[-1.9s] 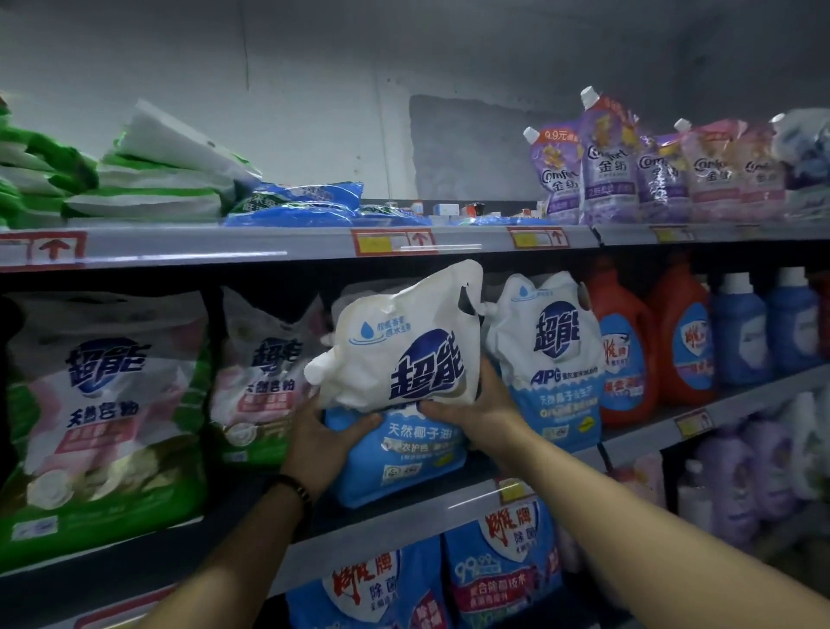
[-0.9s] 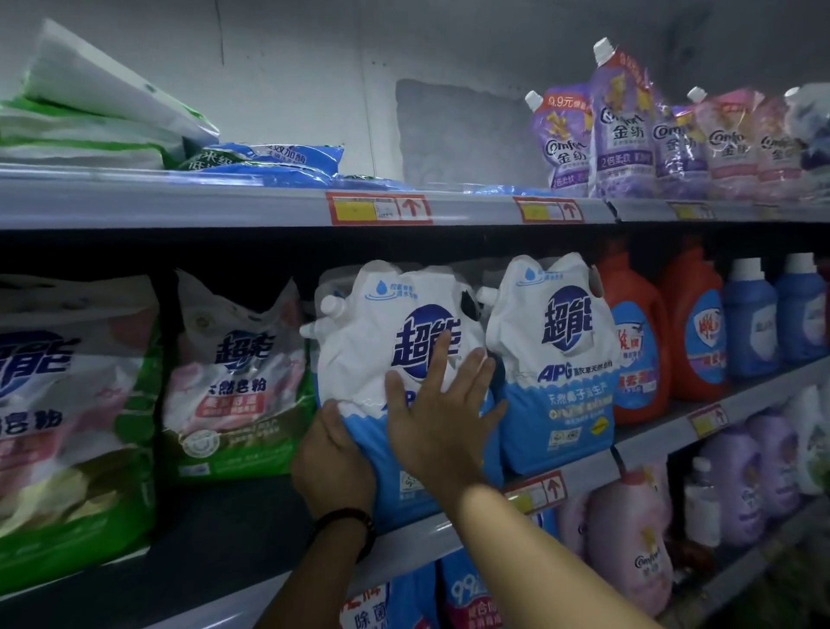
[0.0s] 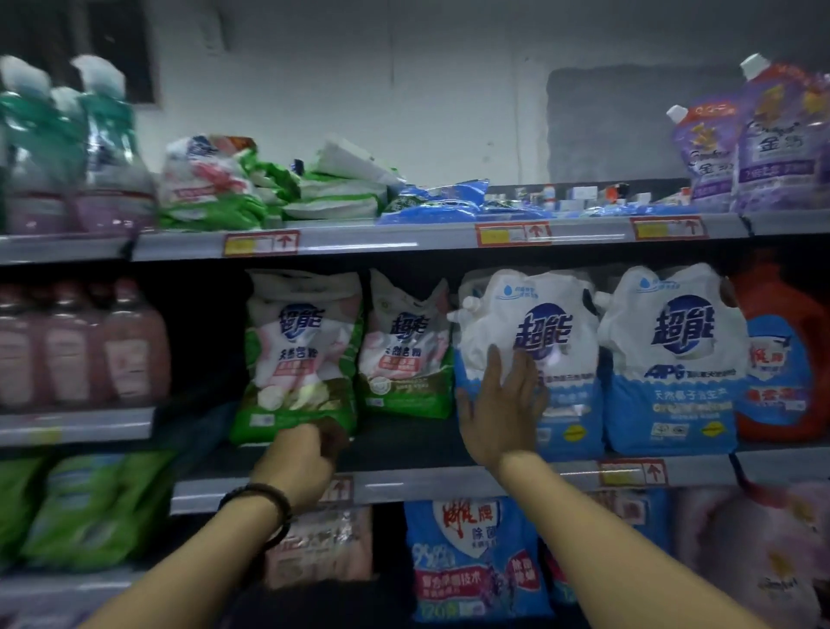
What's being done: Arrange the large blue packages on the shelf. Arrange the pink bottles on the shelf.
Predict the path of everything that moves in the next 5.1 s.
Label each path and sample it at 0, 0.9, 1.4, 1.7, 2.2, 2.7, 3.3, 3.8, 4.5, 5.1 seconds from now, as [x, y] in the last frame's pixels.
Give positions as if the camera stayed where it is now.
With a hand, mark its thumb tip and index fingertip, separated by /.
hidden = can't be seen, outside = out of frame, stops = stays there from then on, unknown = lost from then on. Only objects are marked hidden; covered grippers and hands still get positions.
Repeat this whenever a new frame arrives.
blue and white detergent pouch: [529, 363] [362, 384] stops
pink bottle: [132, 348] [132, 348] [132, 340] [134, 336] [141, 336] stops
left hand: [334, 450]/[341, 450] [127, 423]/[107, 407] [139, 413]/[138, 410] [128, 417]/[129, 414] [79, 352]/[88, 297] [90, 347]/[83, 317] [51, 352]/[96, 305] [30, 363]/[65, 304] [25, 346]/[27, 324] outside
right hand: [460, 387]/[496, 350] [142, 379]/[151, 375] [113, 362]/[166, 348] [103, 363]/[158, 362] [118, 362]/[168, 356] [125, 363]/[175, 353] [122, 362]/[167, 356] stops

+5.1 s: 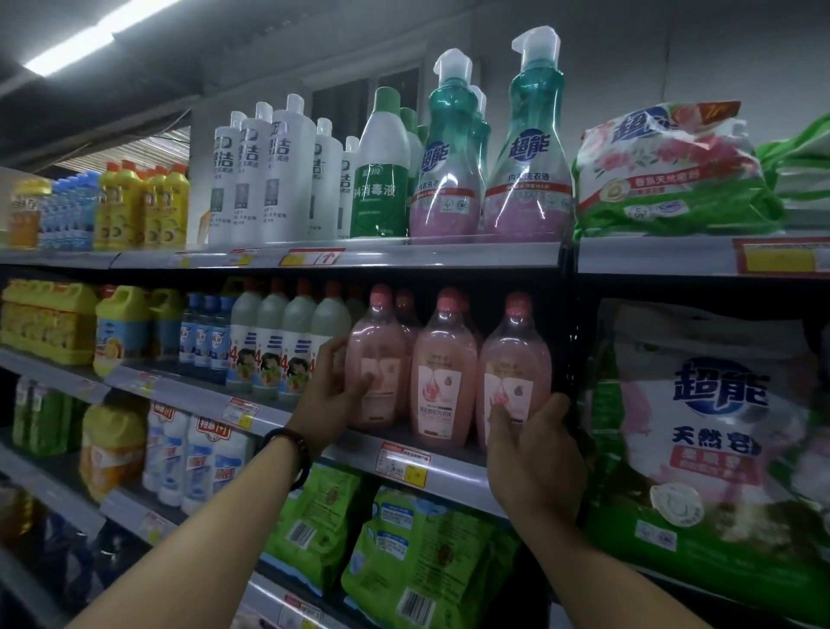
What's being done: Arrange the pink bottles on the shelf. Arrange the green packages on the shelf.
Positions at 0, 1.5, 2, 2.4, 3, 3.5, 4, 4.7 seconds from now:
green detergent bag with bear: [421, 558] [421, 558] [417, 566] [405, 580] outside outside outside [425, 551]
left hand: [371, 378]/[357, 342] outside/[409, 592] outside/[415, 603] outside/[401, 563] outside outside outside [394, 541]/[378, 516]
right hand: [499, 402]/[539, 409] outside [432, 590]/[451, 613] [429, 563]/[428, 585] outside outside outside [465, 532]/[471, 521]

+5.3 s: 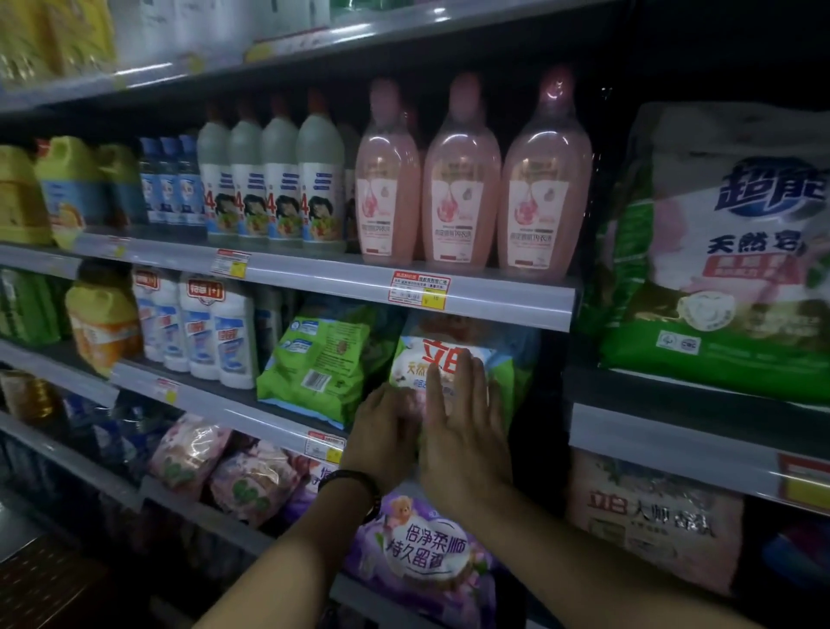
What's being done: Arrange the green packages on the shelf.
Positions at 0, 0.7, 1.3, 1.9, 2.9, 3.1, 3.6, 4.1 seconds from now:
green detergent bag with bear: [315, 367] [316, 356] [321, 365] [289, 535] [304, 381] [312, 360] stops
left hand: [409, 419]/[407, 402] [346, 383]/[346, 340] [259, 376]/[266, 344] [188, 523]/[206, 504] [343, 478]/[294, 401] [342, 419]/[310, 362] [360, 418]/[321, 376] [400, 484]/[381, 446]
right hand: [428, 438]/[438, 365] [407, 462]/[428, 373] [406, 461]/[432, 371] [394, 525]/[349, 538] [360, 355]/[362, 366] [356, 319]/[358, 334] [348, 348]/[372, 350] [379, 452]/[399, 442]

